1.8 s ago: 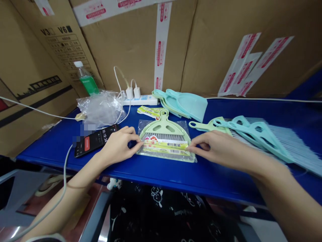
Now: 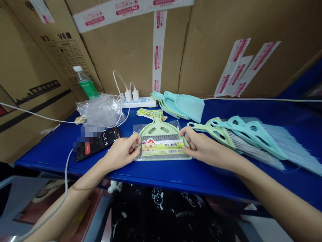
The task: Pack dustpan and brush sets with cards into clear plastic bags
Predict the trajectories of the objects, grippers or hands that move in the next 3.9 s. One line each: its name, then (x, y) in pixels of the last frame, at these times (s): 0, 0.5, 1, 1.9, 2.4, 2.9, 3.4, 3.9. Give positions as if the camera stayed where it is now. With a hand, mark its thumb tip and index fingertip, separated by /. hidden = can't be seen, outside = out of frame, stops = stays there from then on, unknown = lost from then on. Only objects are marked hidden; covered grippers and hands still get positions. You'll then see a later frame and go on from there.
left hand: (138, 146)/(138, 148) (151, 150)/(150, 149) (147, 145)/(157, 145) (131, 142)/(142, 148) (135, 146)/(135, 150) (136, 147)/(134, 151) (135, 148)/(133, 150) (135, 147)/(136, 148)
right hand: (182, 146)/(180, 140) (178, 147)/(185, 151) (179, 141)/(172, 142) (189, 145)/(186, 152) (184, 144)/(190, 154) (179, 146)/(189, 151) (183, 147)/(185, 146) (183, 145)/(185, 144)

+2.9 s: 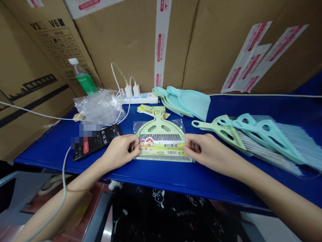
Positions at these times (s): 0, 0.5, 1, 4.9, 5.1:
bagged green dustpan and brush set: (160, 138) (160, 137) (159, 138) (231, 103) (233, 103)
light blue dustpan: (194, 103) (194, 103) (194, 103) (187, 97) (188, 97)
left hand: (136, 146)/(134, 151) (135, 148)/(133, 151) (135, 147)/(135, 148) (188, 113)/(184, 114) (188, 113)/(185, 114)
right hand: (183, 146)/(193, 152) (187, 147)/(190, 147) (187, 146)/(190, 145) (245, 113)/(241, 114) (239, 116)/(230, 121)

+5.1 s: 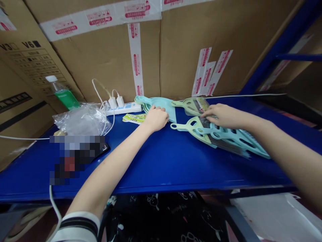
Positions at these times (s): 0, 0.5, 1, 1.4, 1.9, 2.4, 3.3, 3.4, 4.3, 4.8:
light blue dustpan: (164, 106) (164, 105) (166, 107) (160, 110) (150, 135) (159, 158) (156, 155) stops
light blue brush: (223, 132) (222, 130) (224, 130) (215, 124) (195, 121) (169, 156) (155, 151) stops
left hand: (167, 118)/(165, 120) (166, 119)/(165, 120) (164, 118)/(166, 120) (162, 122)/(160, 126) (153, 157)/(154, 160) (161, 174)/(167, 172) (131, 138)/(137, 141) (132, 139)/(137, 142) (134, 144)/(140, 141) (133, 145)/(139, 142)
right hand: (205, 117)/(200, 122) (225, 137)/(219, 135) (223, 133)/(216, 136) (198, 129)/(194, 132) (172, 128)/(170, 129) (147, 146)/(146, 145) (149, 162)/(139, 142) (147, 160)/(136, 143) (144, 163)/(136, 142) (143, 164)/(135, 142)

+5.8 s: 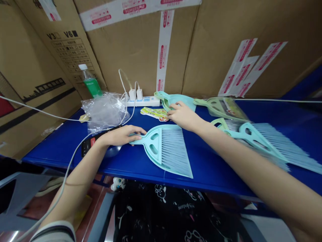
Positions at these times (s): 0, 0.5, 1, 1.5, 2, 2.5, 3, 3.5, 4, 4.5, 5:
light blue dustpan: (164, 150) (164, 150) (164, 149) (164, 150) (164, 150) (164, 150) (164, 151) (166, 153) (167, 156) (165, 135) (167, 128)
light blue brush: (162, 147) (161, 146) (161, 146) (162, 146) (162, 147) (162, 146) (162, 147) (164, 149) (164, 151) (161, 132) (164, 125)
yellow printed card: (163, 117) (168, 117) (172, 132) (175, 148) (175, 149) (175, 148) (175, 147) (177, 151) (178, 154) (176, 134) (178, 124)
left hand: (142, 138)/(148, 137) (143, 139)/(147, 137) (143, 138)/(148, 137) (144, 139)/(148, 137) (144, 138)/(148, 137) (144, 138)/(148, 138) (143, 138)/(148, 138) (144, 139)/(150, 139) (145, 139)/(152, 139) (140, 128)/(147, 127) (120, 113)/(123, 112)
right hand: (168, 116)/(168, 123) (171, 117)/(169, 120) (179, 142)/(173, 147) (172, 159)/(161, 134) (170, 157)/(162, 135) (170, 156)/(165, 134) (183, 130)/(176, 125) (198, 126)/(182, 125) (179, 127)/(170, 131) (178, 121)/(170, 114) (175, 126)/(168, 118)

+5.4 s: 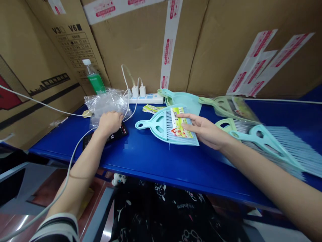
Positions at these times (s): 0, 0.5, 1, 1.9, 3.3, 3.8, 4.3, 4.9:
light blue dustpan: (169, 126) (171, 123) (184, 114) (186, 130) (177, 134) (175, 134) (174, 135) (162, 135)
light blue brush: (166, 124) (168, 120) (181, 111) (183, 127) (174, 131) (172, 132) (171, 132) (159, 132)
yellow printed card: (181, 123) (183, 119) (198, 112) (202, 128) (188, 133) (187, 134) (186, 135) (176, 136)
clear plastic bag: (108, 109) (107, 105) (114, 118) (141, 128) (152, 139) (152, 137) (153, 138) (155, 139)
left hand: (121, 116)/(121, 120) (116, 107)/(115, 108) (124, 127)/(119, 129) (142, 128)/(146, 129) (142, 126)/(140, 122) (139, 130)/(141, 129) (142, 131)/(138, 128) (132, 128)/(133, 125)
right hand: (177, 124)/(172, 116) (180, 120)/(173, 112) (193, 114)/(189, 104) (195, 129)/(192, 120) (186, 133)/(182, 127) (184, 138)/(182, 128) (186, 135)/(181, 119) (185, 142)/(175, 129)

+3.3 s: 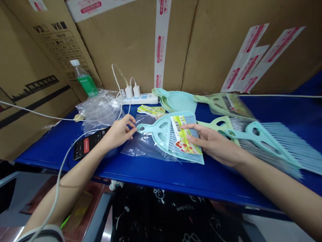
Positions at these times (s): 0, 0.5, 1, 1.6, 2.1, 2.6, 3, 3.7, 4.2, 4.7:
light blue dustpan: (173, 136) (170, 137) (169, 138) (157, 138) (159, 137) (154, 137) (152, 138) (151, 138) stops
light blue brush: (169, 134) (167, 134) (166, 135) (154, 135) (157, 134) (152, 135) (149, 135) (148, 135) stops
yellow printed card: (184, 135) (183, 136) (181, 137) (172, 138) (170, 137) (167, 137) (163, 138) (159, 138) stops
left hand: (136, 130)/(134, 126) (133, 134)/(135, 133) (136, 135)/(132, 132) (126, 133)/(127, 129) (128, 133)/(130, 128) (123, 133)/(125, 128) (120, 134)/(123, 127) stops
right hand: (181, 136)/(178, 129) (179, 141)/(178, 130) (181, 138)/(177, 120) (181, 145)/(170, 131) (175, 143)/(167, 132) (178, 144)/(167, 136) (174, 147)/(163, 141) (170, 147)/(162, 142) (169, 149)/(160, 141) (170, 148)/(159, 139)

